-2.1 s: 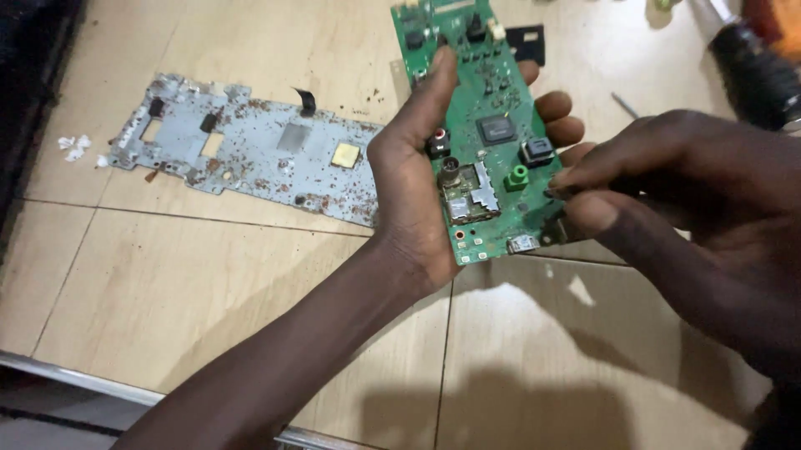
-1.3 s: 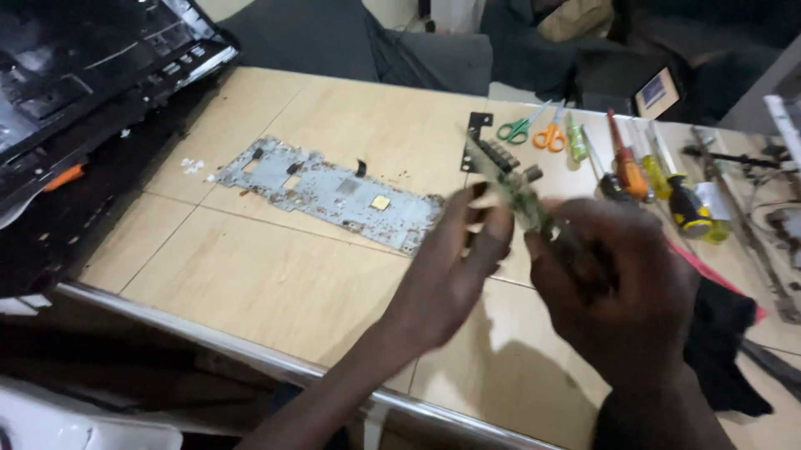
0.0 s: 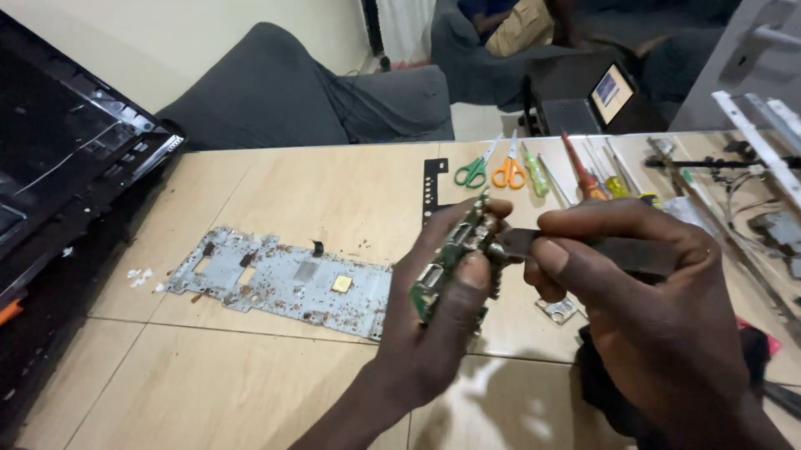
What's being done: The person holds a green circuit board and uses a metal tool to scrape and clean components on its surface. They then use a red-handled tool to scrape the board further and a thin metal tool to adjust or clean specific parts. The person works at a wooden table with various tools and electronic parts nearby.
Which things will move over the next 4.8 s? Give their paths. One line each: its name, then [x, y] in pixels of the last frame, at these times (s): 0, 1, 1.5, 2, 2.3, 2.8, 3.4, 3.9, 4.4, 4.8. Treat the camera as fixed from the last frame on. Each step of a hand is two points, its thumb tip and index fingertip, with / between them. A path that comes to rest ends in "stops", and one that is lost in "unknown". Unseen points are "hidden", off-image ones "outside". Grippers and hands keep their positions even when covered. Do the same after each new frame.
green circuit board: [457, 262] [485, 296] [500, 309] [497, 307] [496, 306] [485, 300] [488, 298] [496, 295] [511, 299] [503, 303]
flat metal cutter blade: [588, 252] [626, 264] [641, 277] [642, 279] [646, 298] [644, 293] [644, 286] [649, 284] [655, 288] [653, 296]
left hand: [476, 258]/[507, 204] [507, 296]/[532, 240] [525, 304]/[541, 246] [521, 297]/[543, 246] [520, 299]/[544, 243] [503, 296]/[532, 240] [515, 296]/[542, 240] [516, 294]/[541, 238] [535, 297]/[552, 239] [525, 298]/[547, 242]
right hand: [541, 251]/[546, 228] [569, 237]/[542, 244] [579, 245]/[556, 257] [577, 251]/[558, 253] [589, 261]/[565, 262] [585, 262]/[569, 255] [583, 253]/[565, 253] [588, 248]/[568, 252] [589, 252]/[570, 247] [591, 261]/[575, 258]

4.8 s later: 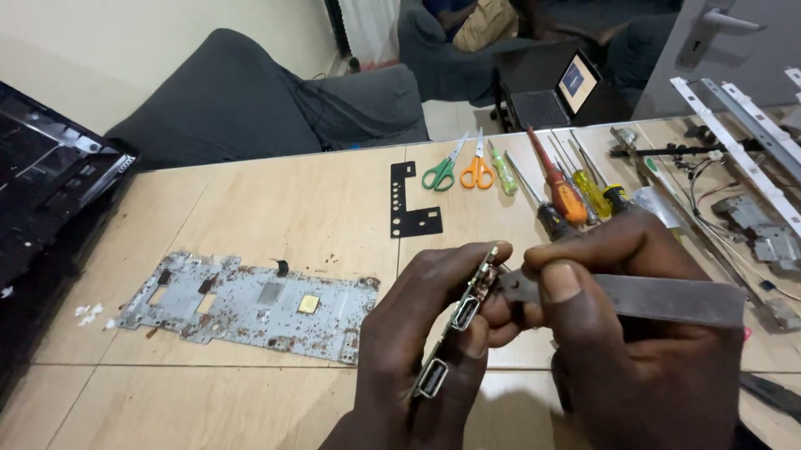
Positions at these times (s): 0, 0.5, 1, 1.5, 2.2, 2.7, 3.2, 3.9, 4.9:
green circuit board: [458, 320] [459, 317] [472, 318] [440, 312] [454, 321] [475, 328] stops
flat metal cutter blade: [623, 296] [623, 290] [617, 263] [617, 273] [626, 278] [626, 283] [621, 287] [620, 280] [619, 299]
left hand: [477, 317]/[505, 246] [477, 318]/[509, 246] [500, 311]/[530, 250] [466, 304]/[517, 249] [483, 316]/[522, 255] [499, 329]/[517, 258] [496, 328]/[516, 257] [495, 325]/[515, 257] [501, 329]/[520, 264]
right hand: [556, 262]/[541, 259] [556, 259]/[541, 260] [549, 251]/[523, 253] [550, 260]/[529, 257] [551, 263]/[537, 274] [550, 267]/[531, 273] [551, 273]/[535, 277] [551, 266]/[532, 270] [538, 290]/[522, 294]

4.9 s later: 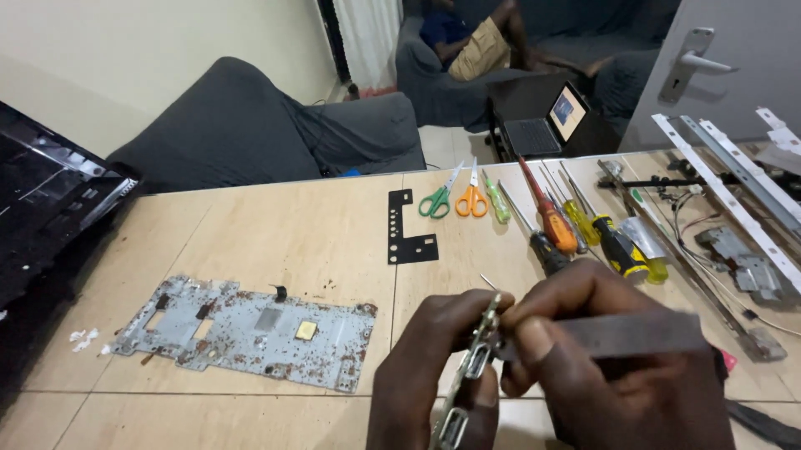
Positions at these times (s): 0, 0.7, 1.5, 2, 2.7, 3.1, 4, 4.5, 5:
green circuit board: [472, 366] [463, 365] [461, 365] [462, 365] [475, 365] [471, 369] [433, 348] [365, 327] [373, 348]
flat metal cutter blade: [601, 337] [586, 346] [589, 340] [589, 331] [606, 323] [603, 345] [610, 267] [419, 400] [419, 400]
red toothbrush: [728, 360] [728, 360] [728, 360] [728, 360] [728, 360] [728, 360] [728, 360] [728, 360] [619, 319]
left hand: [491, 368]/[509, 304] [482, 362]/[503, 300] [481, 360]/[501, 298] [485, 361]/[505, 302] [496, 368]/[509, 304] [489, 361]/[512, 305] [459, 351]/[483, 281] [373, 302]/[415, 259] [384, 321]/[424, 272]
right hand: [527, 328]/[513, 330] [512, 337]/[498, 340] [519, 333]/[503, 332] [522, 327]/[504, 331] [526, 319]/[510, 327] [523, 328]/[502, 332] [531, 276]/[532, 289] [525, 361]/[529, 324] [652, 328]/[633, 320]

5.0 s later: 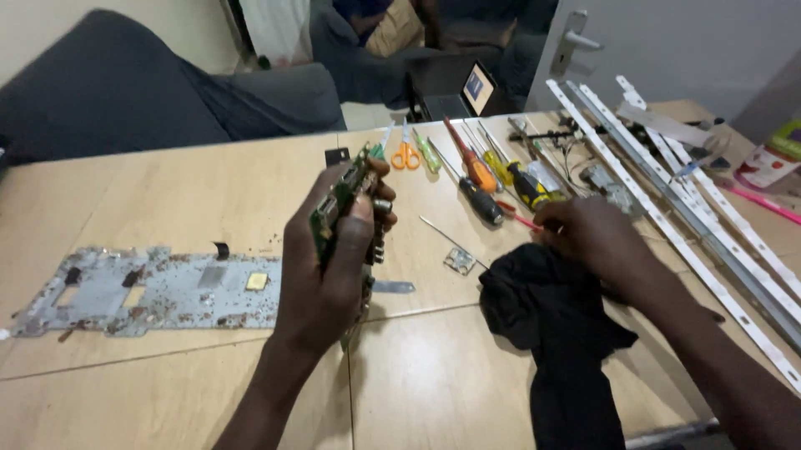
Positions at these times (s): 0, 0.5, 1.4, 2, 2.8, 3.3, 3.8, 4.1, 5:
green circuit board: [353, 231] [351, 224] [357, 254] [347, 243] [343, 286] [355, 302] stops
red toothbrush: [532, 225] [552, 188] [436, 173] [410, 175] [338, 214] [343, 270] [368, 292] [487, 218] [497, 176]
left hand: [364, 200]/[390, 168] [382, 223]/[388, 174] [394, 219]/[406, 181] [386, 209]/[398, 170] [281, 171]/[354, 195] [300, 180]/[358, 221] [284, 171]/[363, 206] [279, 170]/[399, 181] [312, 178]/[395, 191]
right hand: [554, 238]/[540, 235] [559, 212]/[565, 207] [461, 179]/[455, 173] [448, 190]/[442, 182] [371, 256]/[363, 229] [376, 285]/[369, 275] [412, 302]/[396, 292] [513, 220]/[504, 216] [507, 176]/[512, 191]

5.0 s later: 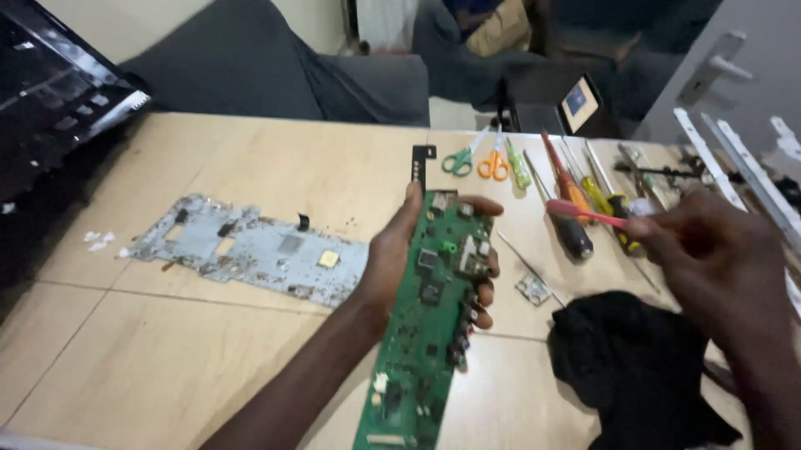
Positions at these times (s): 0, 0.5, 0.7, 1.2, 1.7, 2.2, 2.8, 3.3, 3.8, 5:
green circuit board: [428, 319] [449, 337] [445, 334] [447, 325] [442, 318] [436, 323] [440, 310] [429, 297] [424, 291] [348, 397]
red toothbrush: [619, 222] [530, 228] [556, 203] [579, 214] [544, 230] [547, 223] [495, 247] [489, 269] [504, 346] [497, 425]
left hand: [414, 184]/[498, 215] [455, 210]/[523, 261] [457, 209]/[529, 241] [446, 196]/[538, 253] [434, 191]/[518, 257] [426, 196]/[509, 238] [396, 188]/[476, 213] [367, 179]/[449, 193] [321, 185]/[419, 176] [272, 389]/[362, 332]
right hand: [624, 220]/[626, 238] [543, 222]/[557, 227] [558, 207]/[580, 214] [569, 213]/[583, 229] [543, 229]/[566, 246] [542, 231]/[569, 239] [502, 264]/[524, 281] [501, 272]/[528, 287] [513, 353]/[497, 355] [501, 402]/[506, 394]

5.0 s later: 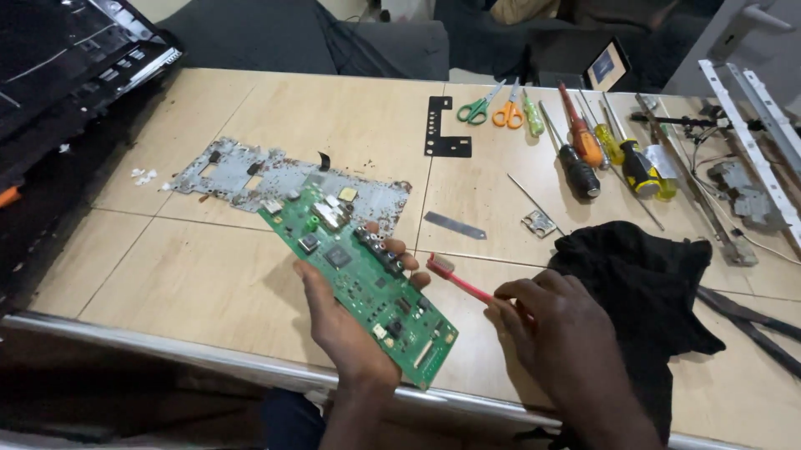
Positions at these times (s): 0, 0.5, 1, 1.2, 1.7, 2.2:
green circuit board: [360, 278] [366, 298] [396, 296] [406, 291] stops
red toothbrush: [486, 297] [474, 315] stops
thin metal pick: [536, 204] [520, 193] [572, 284] [617, 364] [517, 365] [502, 371]
left hand: [297, 263]/[374, 228] [307, 269]/[388, 245] [352, 262]/[422, 255] [366, 264]/[427, 255] [386, 263]/[441, 278] [374, 265]/[436, 274]
right hand: [495, 302]/[501, 298] [535, 213]/[555, 210] [658, 249]/[652, 217] [585, 351]/[569, 327] [477, 344]/[478, 326] [482, 370]/[493, 351]

